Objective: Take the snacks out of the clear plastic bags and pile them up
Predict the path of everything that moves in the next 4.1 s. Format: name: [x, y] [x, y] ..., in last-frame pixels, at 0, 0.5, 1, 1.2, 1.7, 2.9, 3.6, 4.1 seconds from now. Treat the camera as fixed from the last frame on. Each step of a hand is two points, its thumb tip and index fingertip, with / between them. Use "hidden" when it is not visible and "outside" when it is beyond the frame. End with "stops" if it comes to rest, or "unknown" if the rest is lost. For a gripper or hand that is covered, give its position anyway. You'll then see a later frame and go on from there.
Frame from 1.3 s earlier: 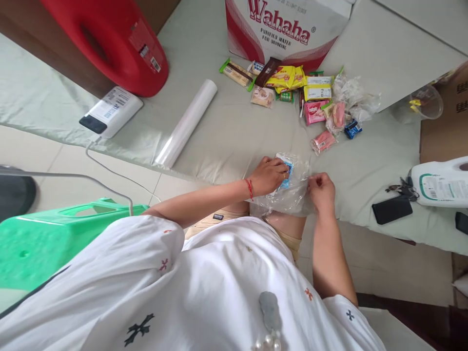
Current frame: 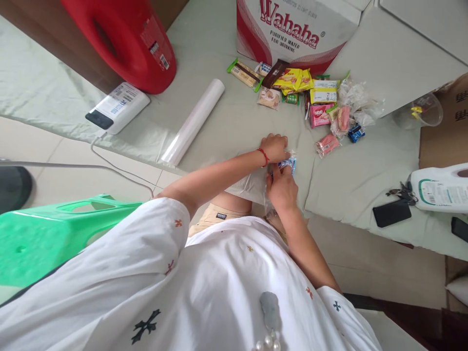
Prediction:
blue and white snack packets: [287, 166] [288, 173] [291, 172] [287, 172] [286, 174] [284, 174] [279, 175] [285, 166]
clear plastic wrap: [276, 181] [292, 187] [293, 190] [289, 185] [277, 196] [285, 186] [280, 177] [285, 166]
left hand: [287, 157]/[284, 149] [283, 164]/[290, 165] [288, 171]/[289, 172] [281, 175]/[290, 174] [282, 180]/[290, 172] [276, 175]/[289, 170] [278, 168]/[282, 165] [280, 175]/[286, 165]
right hand: [268, 175]/[270, 165] [263, 187]/[266, 173] [264, 187]/[266, 174] [258, 204]/[255, 192] [291, 208]/[297, 201] [284, 191]/[281, 187] [287, 159]/[287, 159] [287, 166]/[286, 155]

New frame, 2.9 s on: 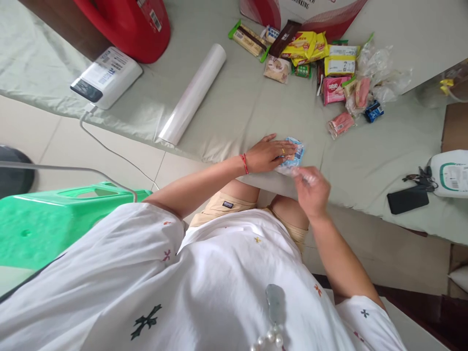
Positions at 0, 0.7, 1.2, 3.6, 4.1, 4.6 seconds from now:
blue and white snack packets: [292, 156] [287, 158] [293, 147] hidden hidden hidden
clear plastic wrap: [294, 169] [287, 161] [293, 148] hidden hidden hidden
left hand: [284, 157]/[298, 152] [286, 149]/[290, 147] [288, 157]/[294, 147] [308, 130]/[313, 130] [327, 102]/[315, 118] [317, 107]/[303, 117]
right hand: [294, 173]/[290, 170] [295, 140]/[295, 141] [296, 147]/[295, 135] unknown

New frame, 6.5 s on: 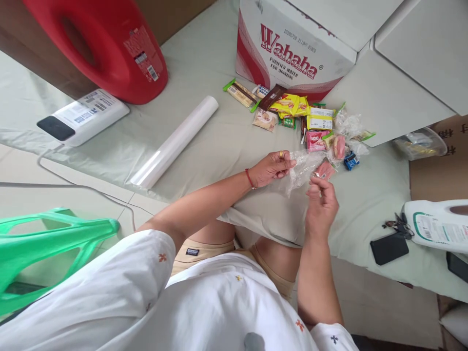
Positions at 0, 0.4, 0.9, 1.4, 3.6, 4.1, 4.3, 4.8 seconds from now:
clear plastic wrap sheet: [303, 170] [306, 175] [311, 188] [303, 189] [283, 210] [286, 206] [283, 198] [289, 200]
left hand: [300, 163]/[285, 165] [299, 164]/[290, 168] [307, 181]/[304, 172] [297, 159]/[286, 166] [240, 168]/[238, 169] [276, 201]/[299, 204] [261, 204]/[264, 213] [282, 189]/[281, 199]
right hand: [308, 183]/[309, 179] [303, 180]/[302, 181] [319, 188]/[317, 190] [326, 194]/[325, 196] [311, 190]/[313, 190] [317, 177]/[317, 177] [322, 178]/[322, 179] [314, 174]/[312, 175]

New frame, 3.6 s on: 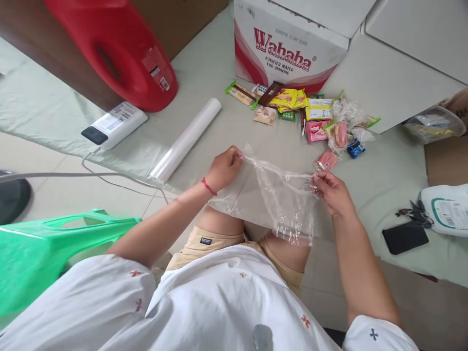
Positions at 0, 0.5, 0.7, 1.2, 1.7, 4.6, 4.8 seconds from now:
clear plastic wrap sheet: [285, 198] [289, 195] [286, 188] [293, 190] [281, 182] stops
pink snack packets: [327, 161] [327, 161] [327, 161] [327, 161] [327, 161] [390, 136] [316, 168]
left hand: [242, 159]/[240, 160] [277, 187]/[298, 189] [264, 192]/[267, 201] [278, 172]/[279, 182] [278, 172]/[281, 160] [265, 178]/[270, 156] [265, 178]/[269, 156]
right hand: [311, 176]/[314, 177] [318, 165]/[319, 165] [324, 167]/[324, 167] [316, 163]/[315, 164] [340, 165]/[338, 167] [400, 127]/[401, 126] [322, 151]/[325, 153]

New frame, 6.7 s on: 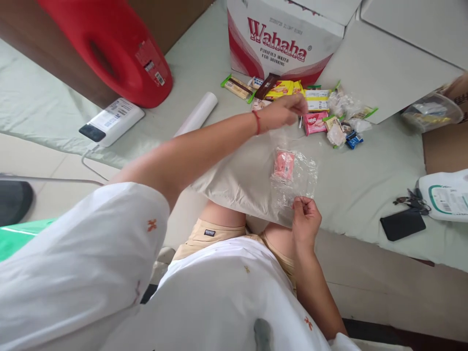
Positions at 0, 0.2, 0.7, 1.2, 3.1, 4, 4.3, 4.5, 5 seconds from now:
clear plastic wrap sheet: [294, 175] [295, 175] [297, 169] [298, 165] [275, 157] [294, 168] [296, 169] [299, 177] [297, 187]
pink snack packets: [284, 166] [284, 166] [284, 166] [284, 166] [284, 166] [295, 169] [297, 171] [299, 174] [297, 177]
left hand: [292, 113]/[304, 117] [267, 141]/[287, 129] [276, 142]/[271, 143] [275, 132]/[274, 126] unknown
right hand: [297, 197]/[295, 202] [302, 195]/[300, 200] [322, 190]/[323, 193] [320, 190]/[323, 192] [289, 182]/[285, 184] [287, 183]/[284, 184] [285, 189]/[278, 181] [299, 206]/[291, 195] [309, 195]/[303, 185]

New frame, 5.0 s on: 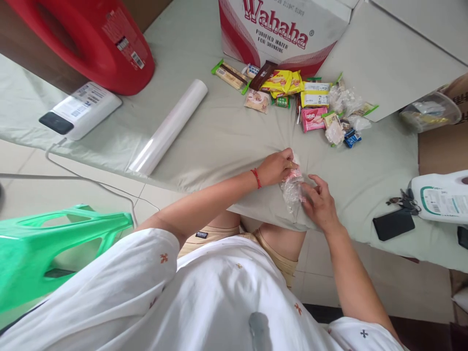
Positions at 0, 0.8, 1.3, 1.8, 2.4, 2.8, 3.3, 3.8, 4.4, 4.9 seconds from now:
clear plastic wrap sheet: [292, 188] [288, 172] [288, 174] [286, 170] [290, 154] [276, 174] [296, 176] [294, 178] [311, 208] [447, 99]
pink snack packets: [293, 177] [289, 173] [289, 176] [287, 171] [291, 156] [276, 174] [295, 175] [295, 178] [311, 208] [449, 101]
left hand: [289, 169]/[297, 172] [281, 176]/[289, 174] [282, 164]/[291, 166] [276, 183]/[291, 168] [286, 145]/[290, 153] [286, 163]/[287, 151] [305, 170]/[307, 169] [296, 164]/[304, 162] [309, 164]/[308, 154] [301, 155]/[298, 151]
right hand: [304, 197]/[299, 186] [295, 161]/[294, 163] [286, 162]/[295, 163] [293, 157]/[295, 156] [296, 158]/[299, 155] [287, 174]/[284, 171] [307, 178]/[305, 181] [302, 185]/[297, 192] [324, 210]/[325, 218] outside

